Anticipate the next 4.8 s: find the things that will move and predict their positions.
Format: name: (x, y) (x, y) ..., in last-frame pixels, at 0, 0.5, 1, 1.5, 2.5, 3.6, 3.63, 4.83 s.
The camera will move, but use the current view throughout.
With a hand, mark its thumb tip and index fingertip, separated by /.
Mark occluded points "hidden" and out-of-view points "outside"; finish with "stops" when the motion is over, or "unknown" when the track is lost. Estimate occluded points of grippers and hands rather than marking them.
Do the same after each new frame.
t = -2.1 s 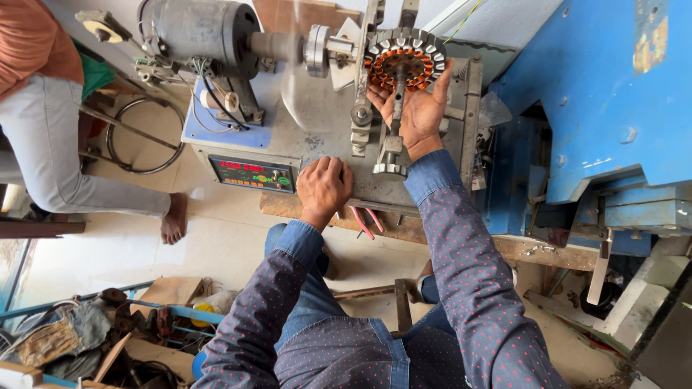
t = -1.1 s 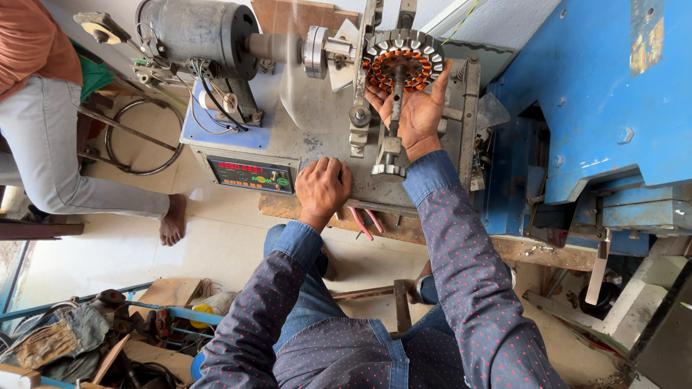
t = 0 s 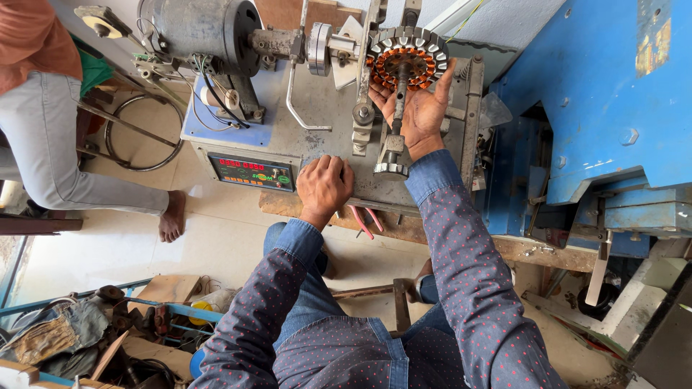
copper-wound fan stator: (408, 58) (411, 61) (413, 60) (425, 53) (420, 57) (429, 58) (432, 56) outside
bent metal winding arm: (297, 50) (297, 50) (318, 62) (324, 18) (321, 31) (323, 28) (324, 28) hidden
left hand: (346, 162)/(339, 172) (337, 164)/(329, 181) (358, 7)/outside outside outside outside outside unknown
right hand: (456, 71)/(393, 56) (457, 68)/(396, 54) (466, 63)/(404, 52) (471, 53)/(441, 28) (479, 68)/(465, 75) (391, 25)/(397, 22) (393, 24)/(401, 21) outside

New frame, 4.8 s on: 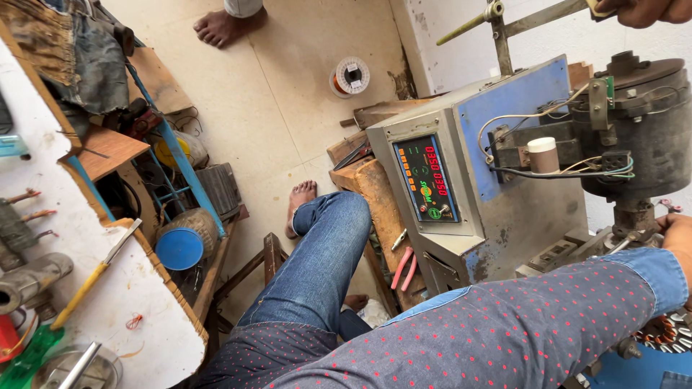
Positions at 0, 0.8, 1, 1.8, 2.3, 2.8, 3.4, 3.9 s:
copper-wound fan stator: (665, 331) (653, 321) (651, 318) (647, 312) (654, 316) stops
right hand: (660, 218)/(644, 227) (657, 224)/(655, 230) (654, 267)/(643, 265) (656, 267)/(644, 262) (654, 256)/(643, 253) (662, 271)/(650, 268) stops

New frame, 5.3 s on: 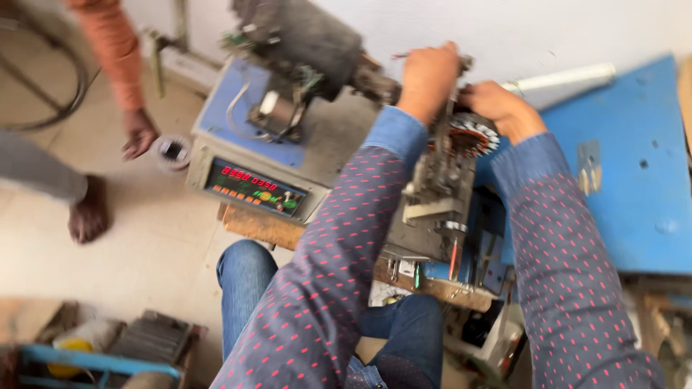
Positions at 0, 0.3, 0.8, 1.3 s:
copper-wound fan stator: (470, 135) (460, 137) (462, 136) (481, 122)
bent metal winding arm: (399, 86) (385, 89) (390, 90) (410, 77)
left hand: (454, 50)/(450, 47) (445, 54)/(443, 51) (455, 55)/(451, 54) (477, 48)/(467, 44)

